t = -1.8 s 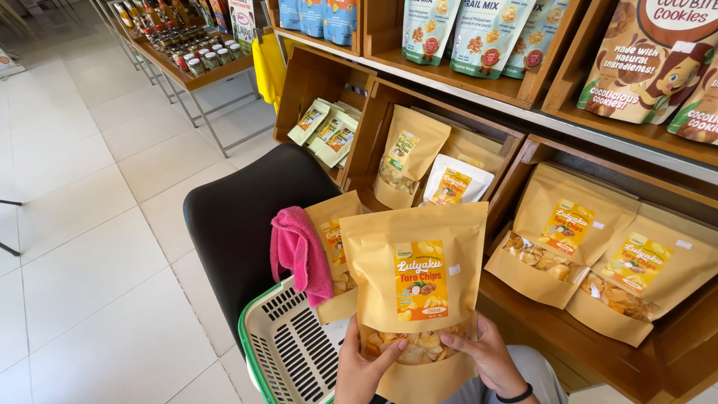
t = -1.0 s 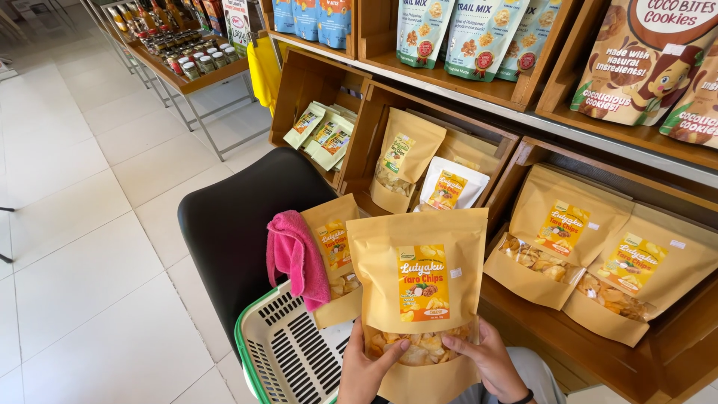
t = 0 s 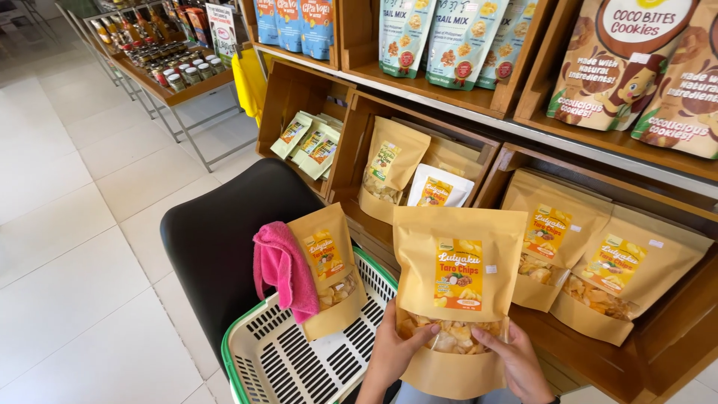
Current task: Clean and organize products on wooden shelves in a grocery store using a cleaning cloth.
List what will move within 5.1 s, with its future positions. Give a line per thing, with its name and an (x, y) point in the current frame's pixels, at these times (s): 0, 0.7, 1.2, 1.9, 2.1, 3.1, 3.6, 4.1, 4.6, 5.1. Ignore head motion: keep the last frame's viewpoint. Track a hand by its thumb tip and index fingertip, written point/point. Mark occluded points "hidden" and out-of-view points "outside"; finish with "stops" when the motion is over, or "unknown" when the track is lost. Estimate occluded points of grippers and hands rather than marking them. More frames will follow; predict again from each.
tan pouch of taro chips: (457, 297) (500, 307) (542, 309) (551, 285) (585, 284) (603, 281) (610, 285) (615, 286) (615, 284) (614, 272)
left hand: (436, 327)/(417, 298) (479, 330)/(459, 302) (520, 323)/(495, 294) (537, 290)/(516, 271) (563, 290)/(544, 263) (529, 300)/(505, 248) (527, 300)/(492, 244) (518, 301)/(482, 250) (516, 303)/(479, 256) (375, 247)/(354, 233)
right hand: (478, 332)/(477, 316) (518, 345)/(519, 329) (560, 344)/(563, 331) (572, 310)/(591, 303) (596, 312)/(619, 307) (570, 322)/(656, 308) (562, 337)/(644, 302) (550, 328)/(630, 298) (545, 325)/(627, 298) (532, 314)/(597, 297)

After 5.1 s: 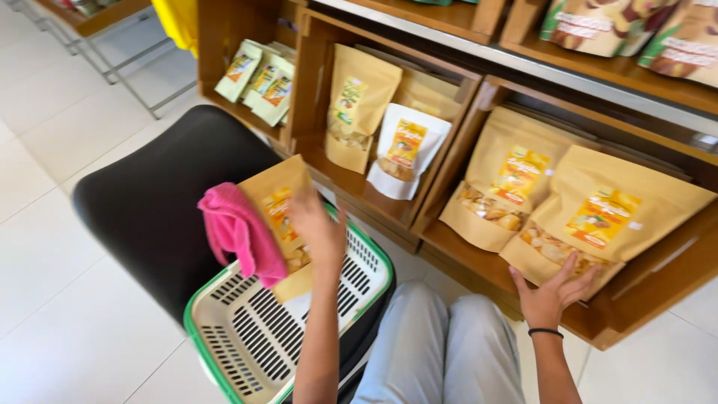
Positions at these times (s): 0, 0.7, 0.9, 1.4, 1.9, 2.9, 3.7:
tan pouch of taro chips: (597, 224) (618, 235) stops
tan pouch of taro chips: (280, 224) (280, 224) (278, 236) (298, 234) (415, 246) (546, 224) (552, 221)
pink cleaning cloth: (239, 231) (226, 320) stops
left hand: (345, 208)/(319, 194) (233, 312)/(207, 320) (233, 248)/(207, 251) (250, 226)/(260, 229) (367, 195)/(378, 194) (512, 264)/(493, 202) (506, 280)/(493, 212)
right hand: (510, 270)/(578, 252) (445, 272)/(478, 248) (445, 278)/(473, 253) (419, 279)/(448, 248) (430, 300)/(455, 252) (538, 262)/(573, 243) (520, 282)/(587, 256)

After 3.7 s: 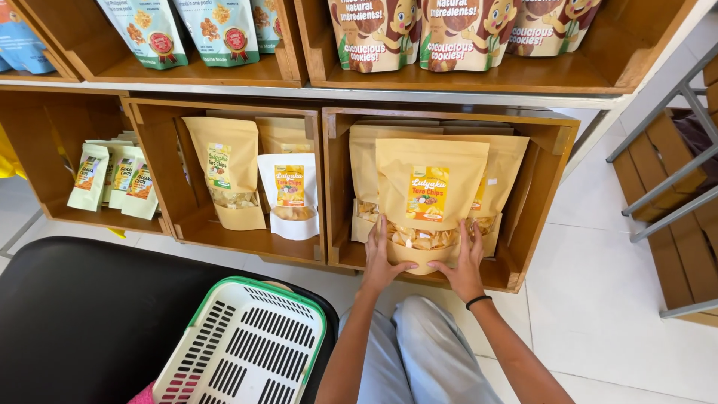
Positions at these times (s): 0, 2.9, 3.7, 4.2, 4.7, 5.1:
tan pouch of taro chips: (426, 203) (420, 169) stops
pink cleaning cloth: (142, 396) hidden (487, 133) outside (550, 17) (579, 3)

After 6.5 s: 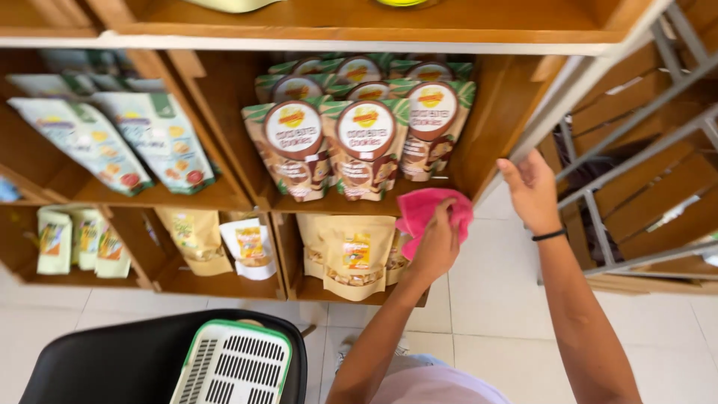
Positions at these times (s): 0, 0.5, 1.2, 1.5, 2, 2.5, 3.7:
pink cleaning cloth: (430, 217) (315, 315) (141, 141) (212, 140) (209, 164) (216, 155) (253, 207)
left hand: (452, 226)/(447, 202) (263, 275)/(279, 265) (190, 101)/(188, 95) (194, 102)/(185, 88) (226, 110)/(198, 113) (225, 106)/(199, 106) (265, 185)/(244, 184)
right hand: (499, 163)/(503, 145) (501, 162)/(502, 150) (513, 159)/(510, 163) (509, 153)/(507, 151) (508, 167)/(513, 160) (240, 124)/(246, 103) (181, 78)/(203, 85)

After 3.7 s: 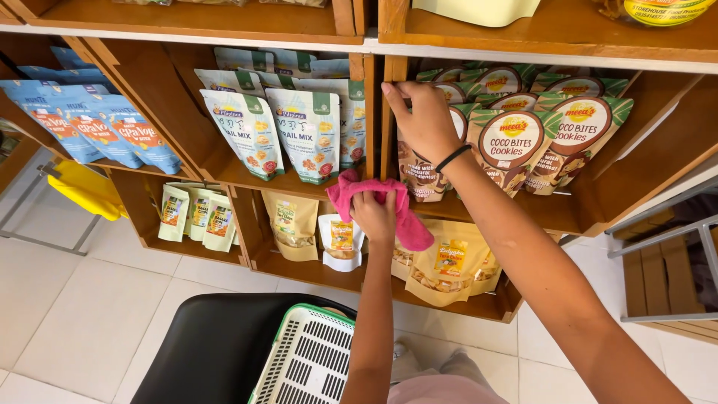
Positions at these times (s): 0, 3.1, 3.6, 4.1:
pink cleaning cloth: (379, 206) hidden hidden (414, 220)
right hand: (384, 86)/(390, 92) (562, 323)/(552, 310) (537, 331)/(528, 318) (527, 334)/(516, 321)

